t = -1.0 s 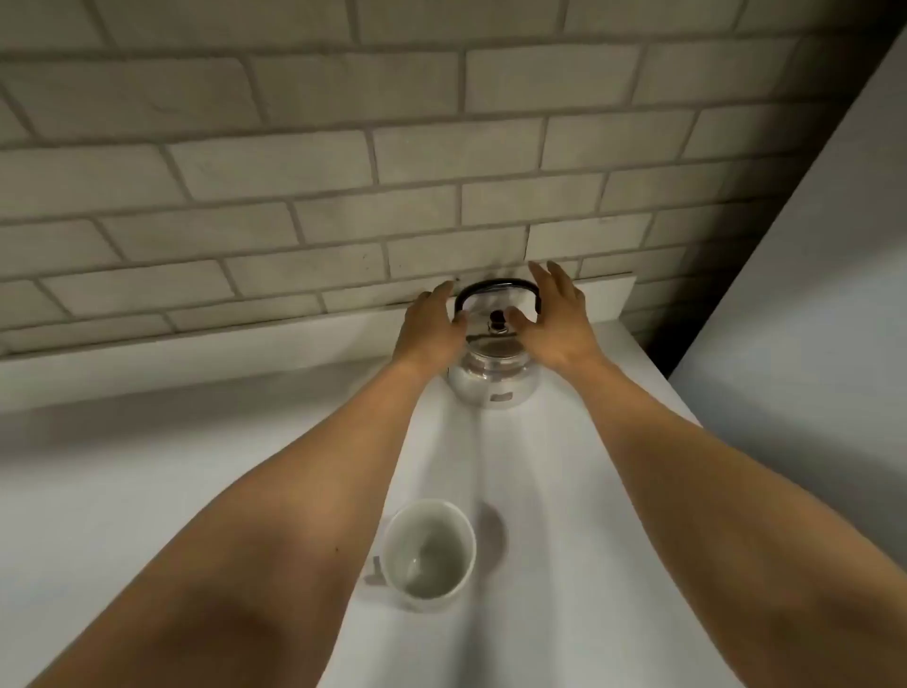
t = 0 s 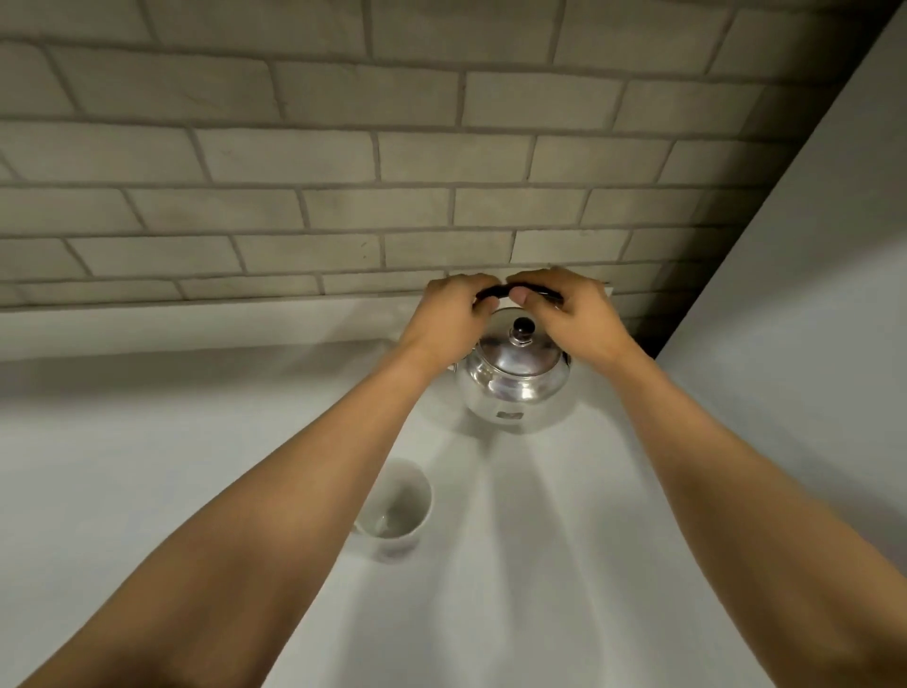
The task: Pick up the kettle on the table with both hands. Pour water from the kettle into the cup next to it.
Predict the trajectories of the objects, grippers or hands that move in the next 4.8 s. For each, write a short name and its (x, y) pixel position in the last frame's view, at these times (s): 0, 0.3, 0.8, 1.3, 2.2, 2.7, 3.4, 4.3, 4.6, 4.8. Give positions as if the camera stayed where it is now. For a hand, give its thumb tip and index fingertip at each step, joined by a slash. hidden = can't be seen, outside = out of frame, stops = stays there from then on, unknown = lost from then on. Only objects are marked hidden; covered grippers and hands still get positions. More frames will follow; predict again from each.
silver kettle with black handle: (516, 366) (551, 418) (548, 482) (544, 481) (555, 520) (555, 509) (571, 500) (572, 481) (570, 474) (567, 471)
left hand: (488, 298)/(496, 283) (528, 427)/(505, 374) (544, 508)/(537, 438) (546, 508)/(522, 441) (534, 542)/(503, 477) (533, 524)/(497, 461) (544, 519)/(504, 455) (545, 502)/(500, 440) (543, 497)/(498, 436) (540, 493)/(493, 435)
right hand: (517, 290)/(507, 283) (547, 329)/(536, 313) (535, 386)/(524, 365) (514, 391)/(507, 370) (452, 446)/(450, 420) (422, 446)/(427, 411) (416, 445)/(423, 406) (406, 429)/(415, 397) (405, 427)/(413, 396) (401, 425)/(407, 395)

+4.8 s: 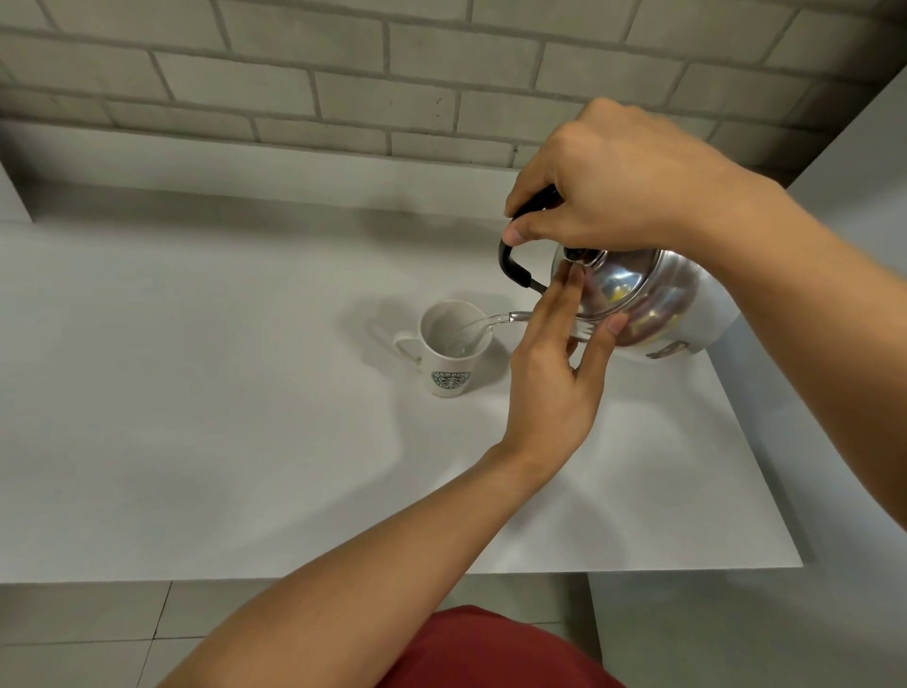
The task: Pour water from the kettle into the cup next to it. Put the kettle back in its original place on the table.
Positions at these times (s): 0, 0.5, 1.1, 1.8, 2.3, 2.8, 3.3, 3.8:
silver kettle with black handle: (642, 289) (639, 284) (633, 284) (604, 326) (622, 355) (601, 278) (560, 214) (539, 218)
left hand: (607, 315)/(568, 265) (605, 309)/(566, 259) (600, 308)/(562, 258) (591, 348)/(570, 294) (591, 315)/(579, 308) (587, 192)/(595, 184) (537, 147)/(543, 142) (519, 163)/(526, 151)
right hand: (498, 226)/(501, 207) (495, 221)/(499, 199) (489, 226)/(491, 205) (564, 228)/(565, 212) (646, 259)/(648, 244) (647, 183)/(644, 159) (623, 147)/(613, 132) (589, 165)/(579, 157)

